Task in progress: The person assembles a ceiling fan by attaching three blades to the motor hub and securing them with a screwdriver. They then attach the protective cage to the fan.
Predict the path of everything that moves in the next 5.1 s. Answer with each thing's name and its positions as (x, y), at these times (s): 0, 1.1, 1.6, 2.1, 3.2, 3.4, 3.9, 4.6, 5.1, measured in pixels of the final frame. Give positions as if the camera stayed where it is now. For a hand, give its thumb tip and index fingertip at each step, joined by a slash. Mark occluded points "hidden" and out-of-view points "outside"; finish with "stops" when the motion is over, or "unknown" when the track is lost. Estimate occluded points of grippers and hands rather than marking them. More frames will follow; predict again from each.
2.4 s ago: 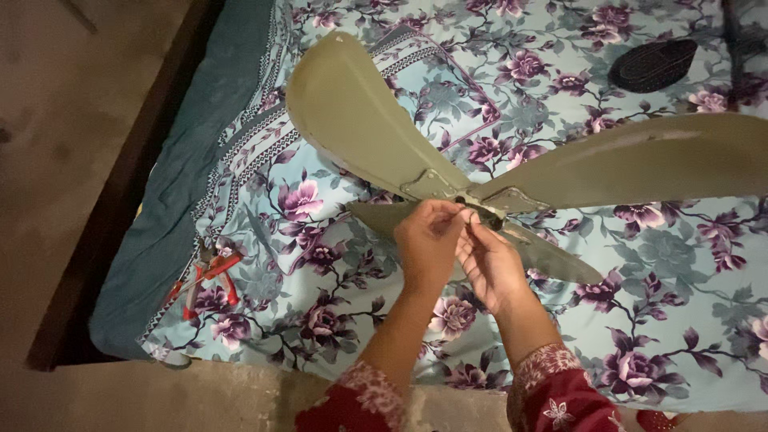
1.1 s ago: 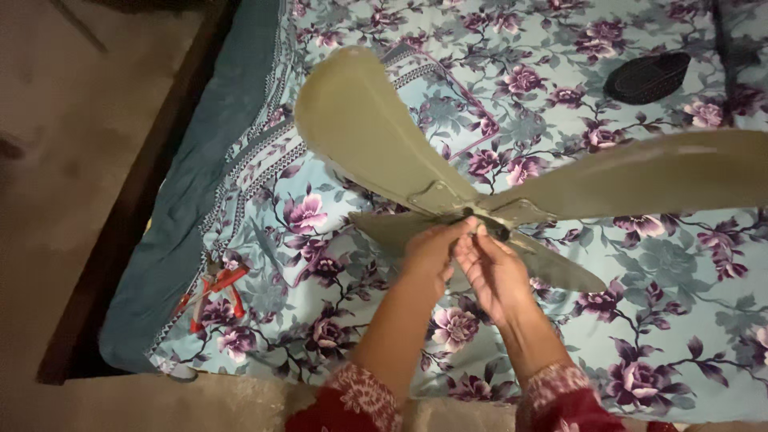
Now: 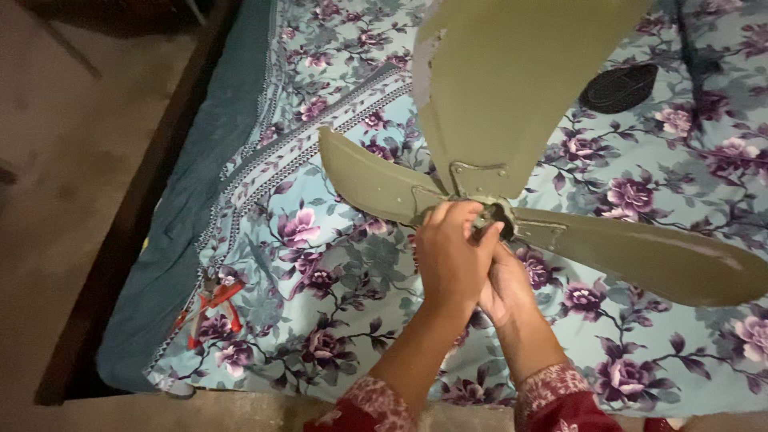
left hand: (500, 225)/(478, 208) (493, 218)/(489, 212) (490, 224)/(480, 216) (493, 220)/(481, 222) (490, 218)/(479, 221) (490, 221)/(479, 226) (489, 219)/(479, 224) (485, 226)/(482, 228) (469, 208)/(443, 172)

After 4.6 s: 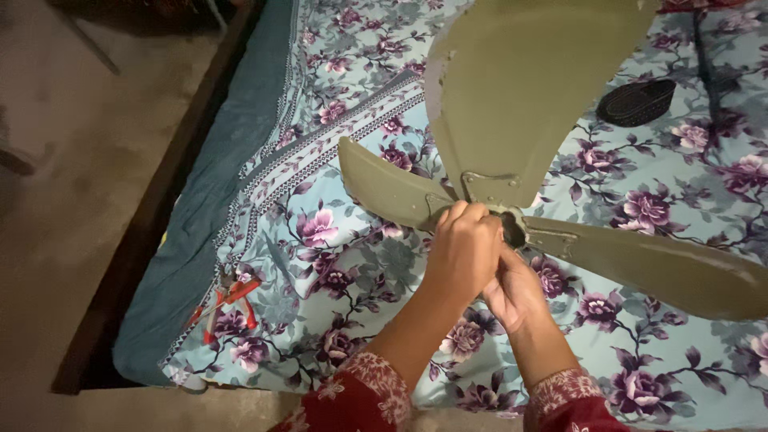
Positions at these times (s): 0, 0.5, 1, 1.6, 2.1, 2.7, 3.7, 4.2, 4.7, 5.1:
green four-blade fan propeller: (504, 223) (505, 220) (542, 233) (679, 226) (765, 283) outside outside hidden hidden outside
left hand: (499, 229)/(495, 232) (485, 210)/(461, 173) (542, 203)/(580, 121) (684, 198)/(675, 158) outside/(737, 224) outside unknown
right hand: (498, 237)/(485, 231) (503, 237)/(491, 233) (550, 236)/(531, 245) (699, 230)/(670, 230) outside/(753, 303) outside outside unknown

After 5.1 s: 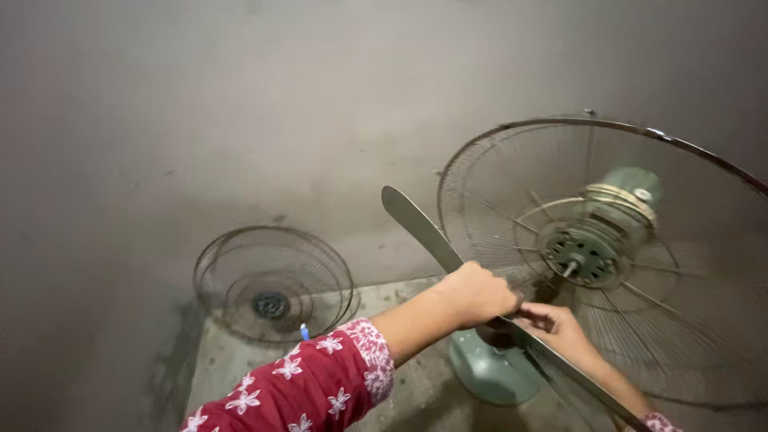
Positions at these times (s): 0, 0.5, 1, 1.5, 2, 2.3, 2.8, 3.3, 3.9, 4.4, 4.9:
green four-blade fan propeller: (502, 322) (510, 333) (522, 328) (530, 329) (532, 327) (533, 318) (537, 312) (537, 314) (535, 313) (527, 319) (528, 319)
left hand: (500, 308)/(498, 305) (511, 322)/(505, 320) (526, 320)/(521, 318) (528, 324)/(520, 325) (532, 319)/(530, 315) (525, 318)/(525, 316) (536, 312)/(530, 305) (532, 322)/(532, 309) (531, 316)/(532, 304) (531, 320)/(539, 313) (545, 306)/(536, 305)
right hand: (521, 324)/(513, 309) (537, 336)/(526, 322) (576, 310)/(557, 304) (560, 291)/(548, 293) (547, 298)/(535, 298) (544, 295)/(534, 297) (541, 298)/(531, 297) (539, 305)/(526, 306) (546, 301)/(536, 311) (532, 313)/(527, 314) (534, 315)/(526, 311)

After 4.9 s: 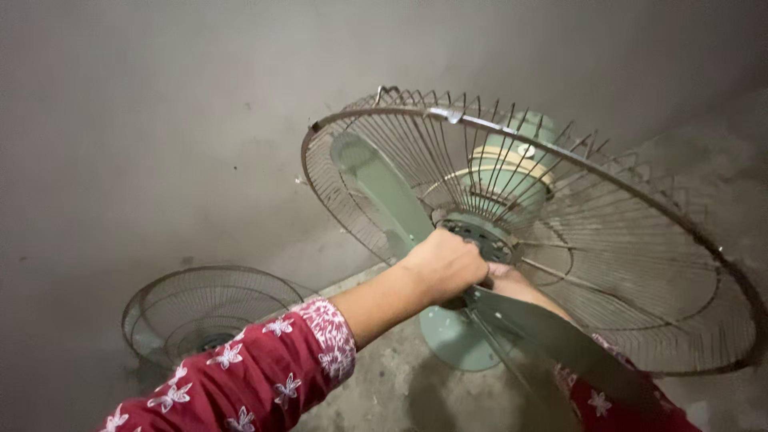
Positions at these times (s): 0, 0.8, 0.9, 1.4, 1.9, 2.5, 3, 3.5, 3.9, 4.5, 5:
green four-blade fan propeller: (458, 292) (460, 295) (462, 296) (452, 297) (449, 300) (440, 299) (436, 309) (434, 314) (436, 309) stops
left hand: (466, 275)/(458, 276) (462, 277)/(466, 273) (459, 281)/(466, 273) (460, 292)/(468, 273) (454, 305)/(475, 270) (432, 309)/(449, 281) (412, 295)/(437, 295) (402, 294)/(435, 300) (409, 288)/(447, 301) (407, 279)/(454, 296) (406, 276)/(456, 292)
right hand: (467, 284)/(459, 281) (520, 317)/(510, 312) (514, 331)/(505, 325) (469, 325)/(489, 313) (438, 324)/(486, 310) (434, 325)/(481, 314) (436, 334)/(470, 319) (424, 333)/(460, 311) (428, 330)/(466, 309) (433, 331)/(472, 313) (439, 330)/(495, 319)

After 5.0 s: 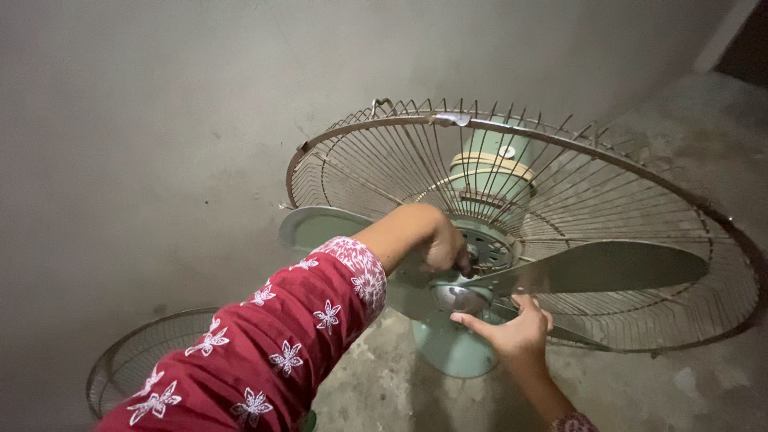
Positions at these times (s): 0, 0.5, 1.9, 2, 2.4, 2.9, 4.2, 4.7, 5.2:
green four-blade fan propeller: (457, 294) (456, 295) (469, 283) (470, 283) (469, 284) (469, 278) (477, 270) stops
left hand: (420, 268)/(471, 278) (422, 267)/(463, 277) (452, 305)/(467, 267) (453, 304)/(467, 266) (455, 307)/(465, 266) (456, 309)/(470, 266) (477, 259)/(462, 269) (475, 258)/(452, 275) (467, 254)/(472, 263)
right hand: (460, 320)/(512, 300) (461, 319)/(511, 301) (469, 308)/(492, 282) (472, 308)/(499, 282) (507, 306)/(540, 288) (508, 258)/(509, 240) (515, 232)/(518, 234) (463, 158)/(432, 114) (473, 134)/(495, 50)

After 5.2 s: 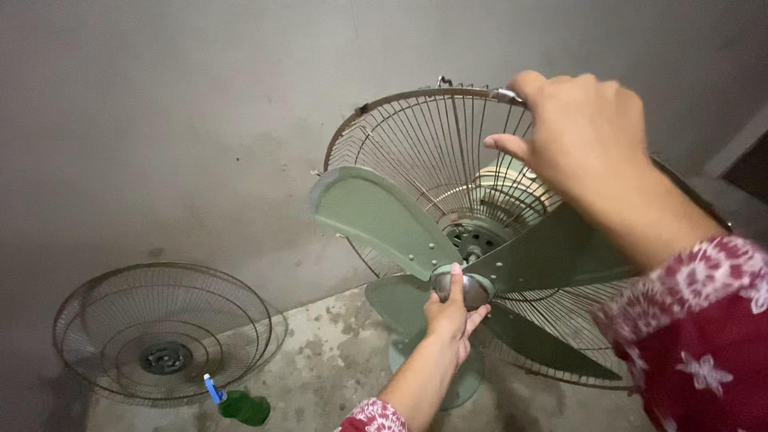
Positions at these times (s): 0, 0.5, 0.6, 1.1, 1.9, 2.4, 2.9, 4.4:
green four-blade fan propeller: (461, 286) (462, 284) (465, 286) (460, 285) (458, 283) (459, 280) (460, 281) (693, 411)
right hand: (490, 144)/(524, 78) (510, 125)/(511, 97) (511, 124)/(512, 97) (465, 133)/(511, 101) (456, 114)/(501, 114) (460, 115)/(501, 115) (466, 123)/(509, 110) unknown

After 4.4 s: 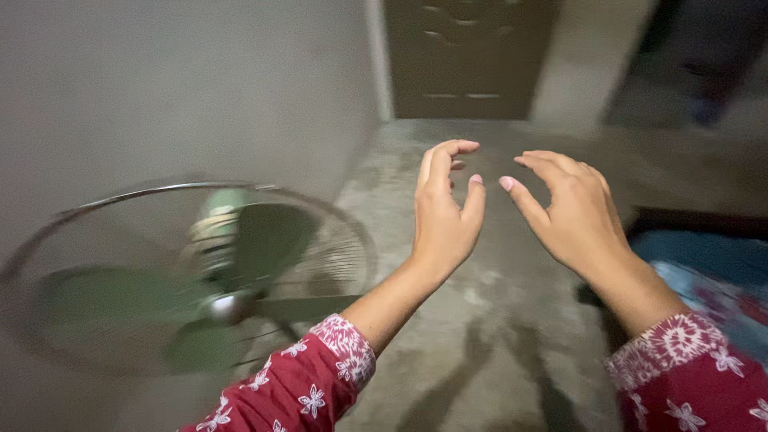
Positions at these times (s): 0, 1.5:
left hand: (475, 181)/(472, 148) (677, 265)/(682, 257)
right hand: (508, 186)/(522, 161) (682, 287)/(686, 282)

